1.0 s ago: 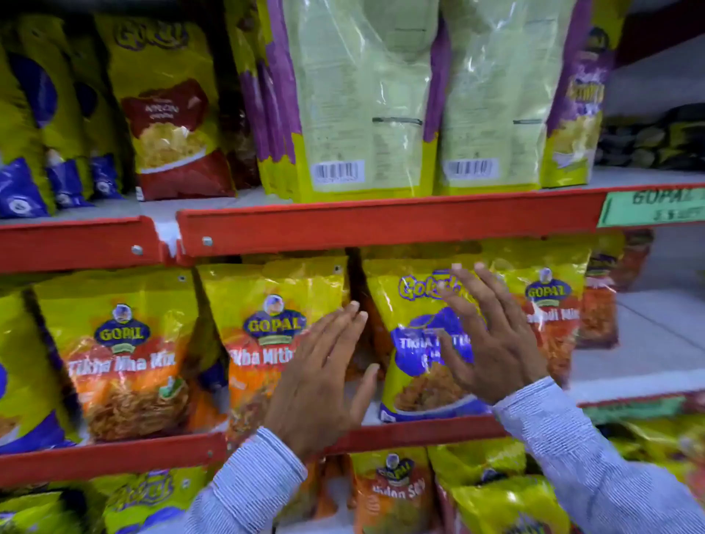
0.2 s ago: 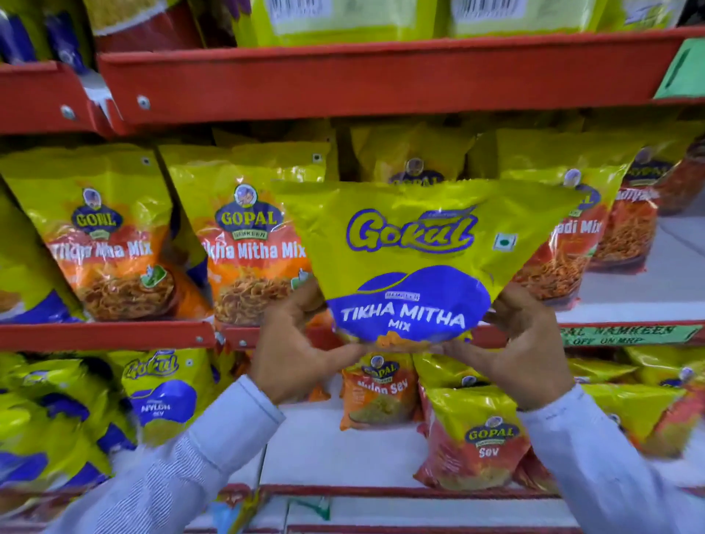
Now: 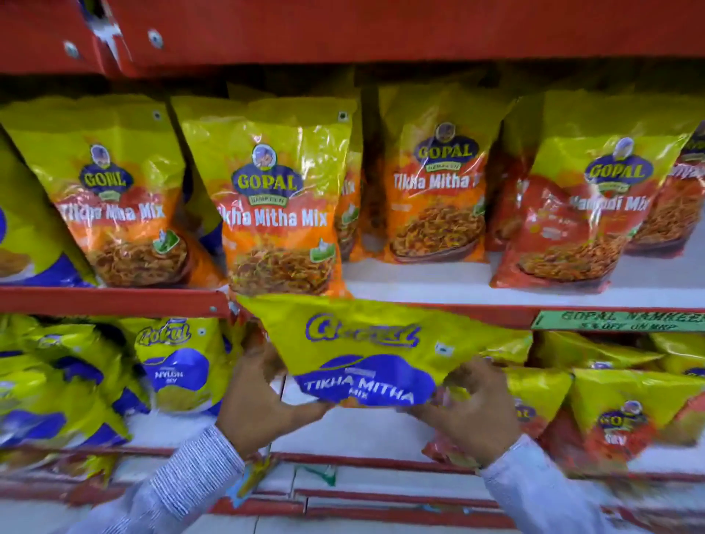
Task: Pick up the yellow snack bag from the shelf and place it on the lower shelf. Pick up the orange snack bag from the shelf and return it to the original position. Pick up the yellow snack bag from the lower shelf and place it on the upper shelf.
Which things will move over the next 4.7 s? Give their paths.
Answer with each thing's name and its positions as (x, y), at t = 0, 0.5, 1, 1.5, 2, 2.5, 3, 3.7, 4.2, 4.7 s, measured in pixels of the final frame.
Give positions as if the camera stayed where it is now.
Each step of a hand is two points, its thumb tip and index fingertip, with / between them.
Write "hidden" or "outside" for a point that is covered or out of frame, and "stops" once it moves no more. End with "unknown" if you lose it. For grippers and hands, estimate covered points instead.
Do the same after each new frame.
yellow and blue Gokul Tikha Mitha Mix bag: (369, 358) (314, 377) (306, 364) stops
orange and yellow Gopal Tikha Mitha Mix bag: (110, 198) (110, 198) (110, 198) (122, 202) (58, 188) (275, 170) (448, 207) (453, 213) stops
left hand: (335, 395)/(323, 349) (296, 415)/(294, 386) (196, 328)/(165, 268) (118, 262)/(99, 229) (54, 272)/(39, 231) (244, 273)/(226, 212) (433, 263)/(409, 236) (410, 136)/(435, 98) (425, 202)/(430, 145) (314, 375)/(323, 355)
right hand: (391, 408)/(413, 359) (342, 417)/(341, 382) (225, 308)/(224, 265) (152, 257)/(168, 232) (105, 270)/(99, 212) (315, 275)/(314, 219) (478, 260)/(472, 233) (532, 107)/(525, 103) (459, 185)/(484, 121) (379, 363)/(369, 346)

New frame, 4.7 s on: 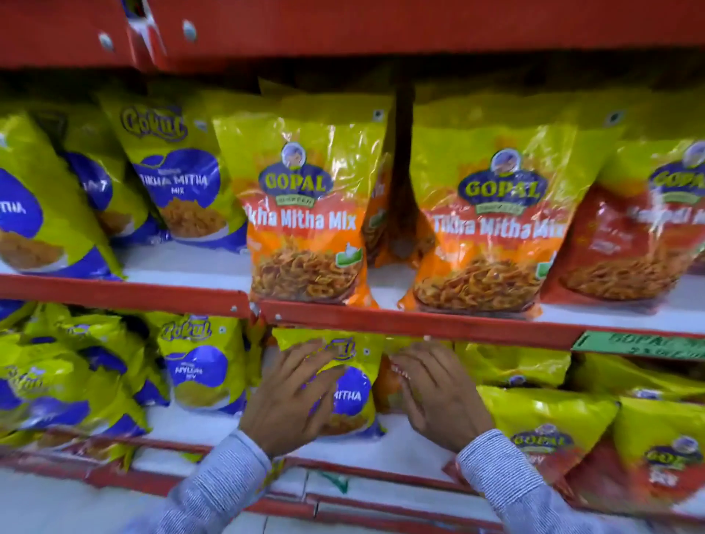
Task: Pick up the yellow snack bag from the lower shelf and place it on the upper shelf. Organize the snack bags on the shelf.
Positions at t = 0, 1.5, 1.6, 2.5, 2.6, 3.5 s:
yellow and blue Gokul Tikha Mitha Mix bag: (339, 382) (154, 257) (112, 231) (134, 207) (139, 209) (116, 196)
left hand: (334, 384)/(344, 364) (117, 317)/(144, 301) (76, 277)/(101, 276) (101, 138)/(112, 128) (98, 139)/(115, 126) (190, 213)/(177, 151)
right hand: (402, 377)/(393, 358) (206, 328)/(221, 267) (159, 294)/(162, 237) (163, 148)/(161, 98) (179, 142)/(174, 100) (258, 216)/(263, 157)

